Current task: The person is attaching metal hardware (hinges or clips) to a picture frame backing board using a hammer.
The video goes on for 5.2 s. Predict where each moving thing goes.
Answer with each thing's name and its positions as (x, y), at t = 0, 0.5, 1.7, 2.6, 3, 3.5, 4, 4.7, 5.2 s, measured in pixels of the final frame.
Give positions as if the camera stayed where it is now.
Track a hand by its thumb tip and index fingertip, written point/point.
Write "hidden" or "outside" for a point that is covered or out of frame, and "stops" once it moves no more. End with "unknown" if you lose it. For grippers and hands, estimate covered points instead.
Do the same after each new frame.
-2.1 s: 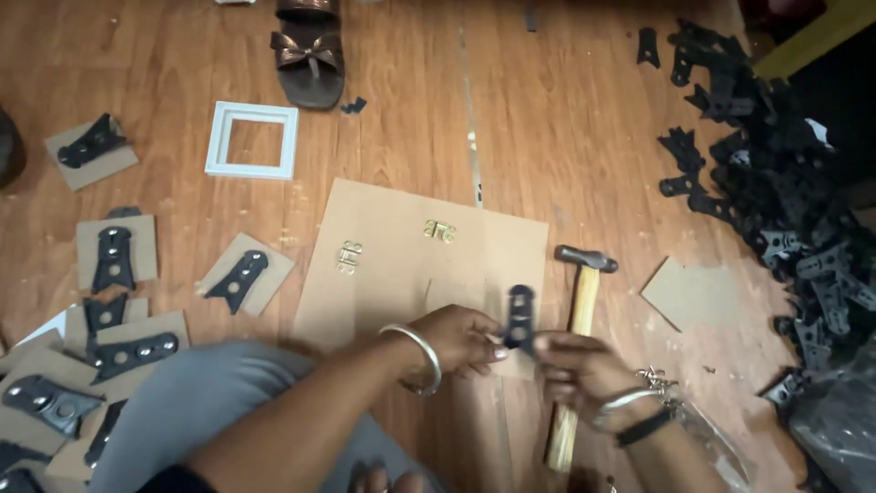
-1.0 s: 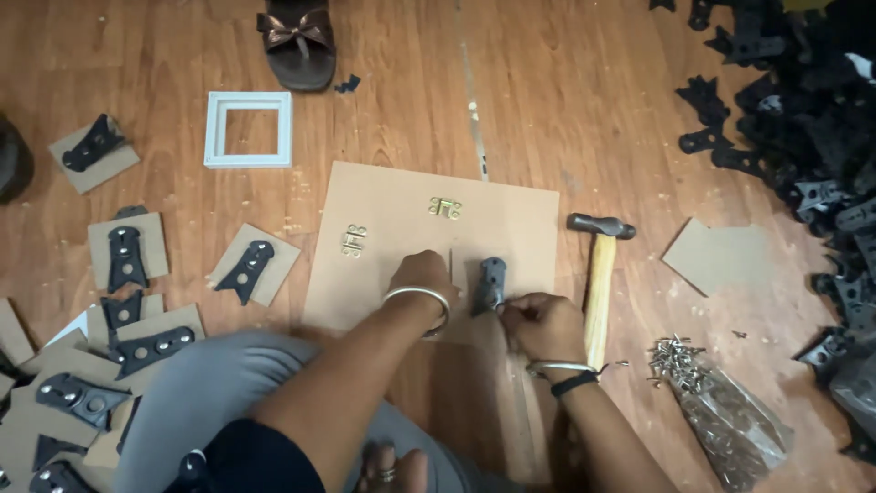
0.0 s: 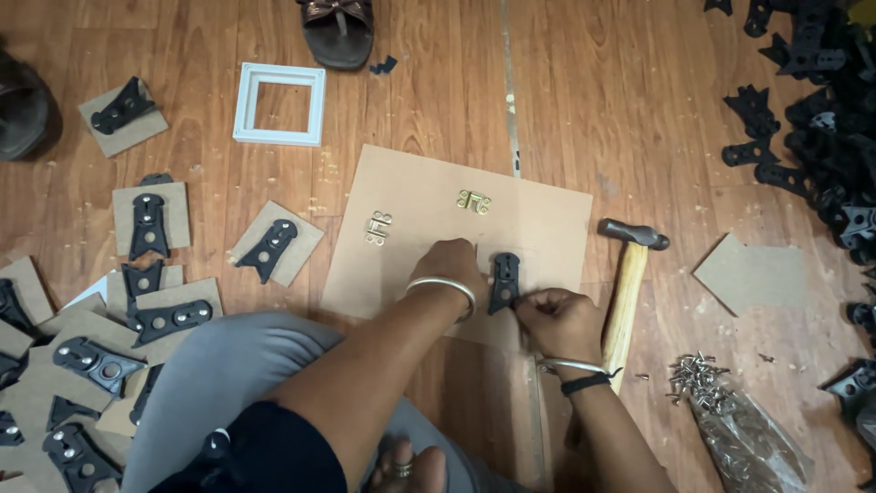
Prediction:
left hand: (486, 281)/(468, 269) (504, 290)/(468, 270) (503, 290)/(468, 271) (500, 292)/(468, 272) (501, 292)/(468, 273) (487, 290)/(466, 277) (498, 287)/(472, 271) stops
right hand: (521, 303)/(524, 305) (521, 307)/(523, 311) (521, 309)/(522, 312) (507, 314)/(519, 332) (520, 305)/(525, 316) (502, 281)/(523, 290) (527, 330)/(538, 322) (515, 314)/(525, 315) (584, 322)/(575, 305)

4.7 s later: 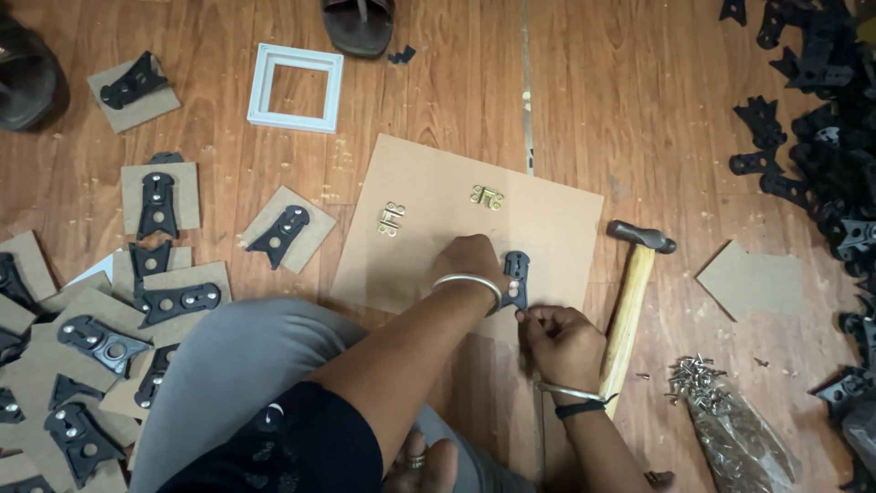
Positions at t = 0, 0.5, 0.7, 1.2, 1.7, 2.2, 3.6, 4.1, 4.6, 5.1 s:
wooden-handled hammer: (628, 314) (628, 314) (628, 314) (628, 314) (628, 314) (628, 314) (650, 324) (641, 299) (584, 305) (611, 304)
black plastic frame stand: (515, 281) (517, 282) (518, 282) (521, 284) (519, 284) (520, 284) (525, 275) (523, 276) (530, 270) (529, 280)
small silver rivet: hidden (573, 315) (562, 318) (556, 279) (535, 255) stops
left hand: (510, 285)/(482, 266) (515, 286)/(484, 268) (515, 285)/(484, 267) (518, 287)/(485, 268) (512, 286)/(483, 268) (514, 288)/(484, 268) (515, 275)/(497, 258) (518, 276)/(497, 259) (524, 276)/(499, 255) (522, 280)/(500, 263)
right hand: (526, 314)/(535, 316) (593, 327)/(585, 309) (582, 326)/(569, 313) (557, 283)/(559, 282) (542, 254)/(536, 251) (529, 257)/(526, 256) (613, 341)/(626, 342) (611, 359)/(622, 340) (586, 377)/(601, 368) (596, 352)/(598, 354)

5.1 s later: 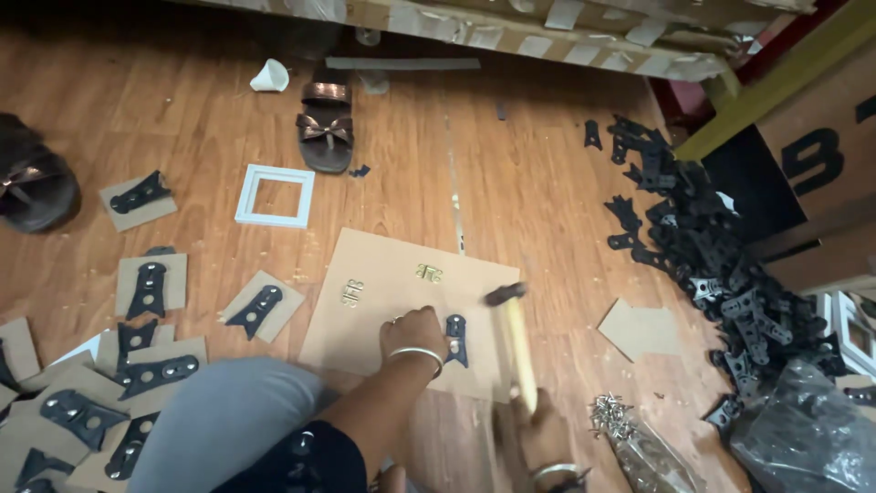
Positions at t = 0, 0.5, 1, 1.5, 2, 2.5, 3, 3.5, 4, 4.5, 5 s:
wooden-handled hammer: (520, 351) (514, 383) stops
small silver rivet: hidden hidden hidden (471, 328) (459, 326) (460, 327) (467, 328) (453, 336) stops
left hand: (449, 337)/(430, 326) (447, 343)/(425, 334) (449, 356)/(423, 339) (426, 339)/(422, 331) stops
right hand: (515, 393)/(519, 398) (585, 425)/(587, 420) (542, 384)/(546, 379) (476, 331)/(484, 320) (471, 331)/(471, 321) (473, 329)/(473, 320) (477, 334)/(475, 325) (467, 337)/(470, 333) (470, 333)/(465, 330) (456, 332)/(455, 330) (470, 338)/(483, 334)

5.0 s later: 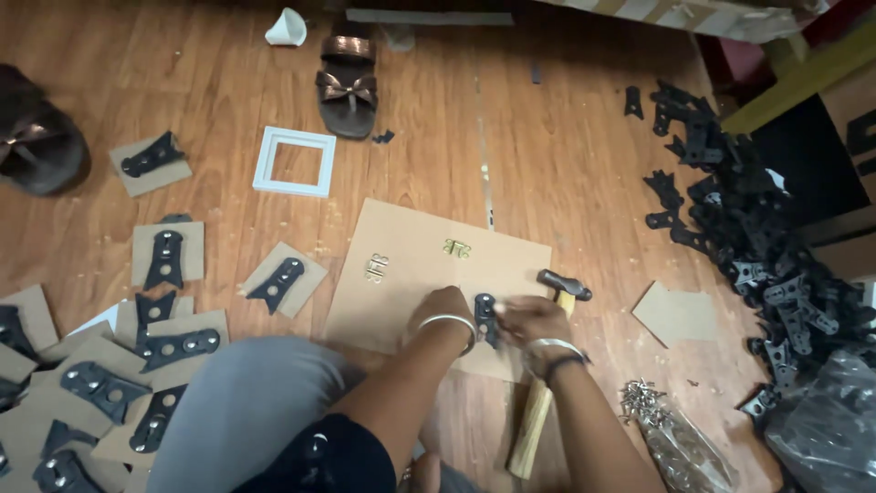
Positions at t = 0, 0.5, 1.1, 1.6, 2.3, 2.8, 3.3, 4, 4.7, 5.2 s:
wooden-handled hammer: (543, 370) (576, 348) (563, 352) (525, 344) (559, 330) (554, 326) (553, 323) (550, 322) (590, 305) (571, 303)
black plastic frame stand: (486, 319) (486, 313) (486, 313) (486, 313) (487, 300) (486, 291) (486, 295) (485, 301) hidden hidden
small square backing board: (486, 318) (486, 318) (486, 318) (486, 318) (494, 299) (490, 295) (498, 292) (510, 287) (490, 270) (491, 268)
left hand: (460, 311)/(455, 306) (464, 326)/(452, 314) (477, 334)/(450, 324) (473, 336)/(448, 323) (515, 331)/(469, 263) (514, 304)/(514, 268) (521, 341)/(500, 274) (484, 261)/(480, 241) (481, 293)/(468, 251) (483, 295)/(472, 252)
right hand: (504, 314)/(517, 311) (560, 394)/(566, 386) (576, 403)/(597, 383) (548, 395)/(564, 379) (528, 368)/(547, 373) (523, 364)/(552, 371) (523, 365)/(549, 367) (523, 365)/(550, 369) (582, 363)/(600, 350) (561, 357)/(581, 345)

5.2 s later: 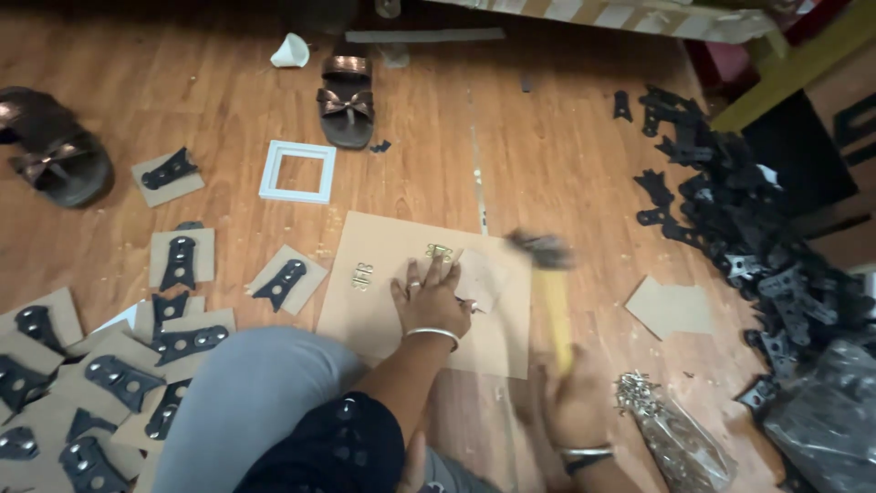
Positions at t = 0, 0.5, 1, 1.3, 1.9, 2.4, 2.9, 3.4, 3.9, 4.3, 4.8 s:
wooden-handled hammer: (554, 308) (527, 315) (550, 306) (548, 364) stops
black plastic frame stand: hidden hidden hidden hidden (303, 281) (210, 338) stops
small square backing board: (475, 281) (473, 287) (479, 285) (422, 284) (312, 281) (222, 326) stops
small square backing board: (654, 307) (654, 307) (654, 307) (654, 307) (661, 306) (492, 311) stops
black plastic frame stand: hidden hidden hidden hidden hidden hidden hidden (619, 315) (504, 343) (494, 333) (491, 331)
left hand: (470, 308)/(457, 267) (470, 308)/(455, 268) (473, 308)/(458, 266) (431, 277)/(430, 270) (332, 298)/(307, 289) (416, 293)/(395, 268) (414, 318)/(386, 261) (450, 316)/(445, 274) (495, 341)/(501, 338) (495, 328)/(495, 329) (488, 329)/(488, 323)
right hand: (549, 362)/(569, 349) (535, 357)/(556, 351) (541, 351)/(554, 359) (593, 366)/(597, 369) (627, 299)/(689, 318) (572, 323)/(580, 327) (760, 358)/(789, 366) (630, 335)/(639, 323) (508, 354)/(506, 341) (494, 350)/(497, 346) (497, 352)/(500, 339)

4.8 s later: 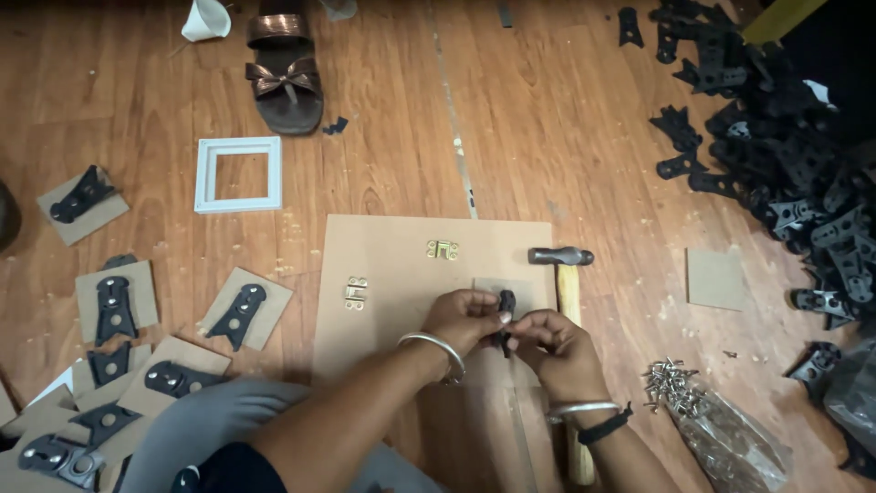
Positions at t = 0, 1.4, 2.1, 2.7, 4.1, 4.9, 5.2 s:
left hand: (501, 318)/(501, 309) (492, 325)/(485, 295) (493, 324)/(485, 292) (497, 320)/(477, 289) (502, 319)/(480, 294) stops
right hand: (513, 345)/(515, 330) (524, 331)/(524, 325) (522, 335)/(523, 327) (516, 335)/(520, 329) (659, 366)/(667, 368) (671, 359)/(680, 367) (668, 359)/(678, 358)

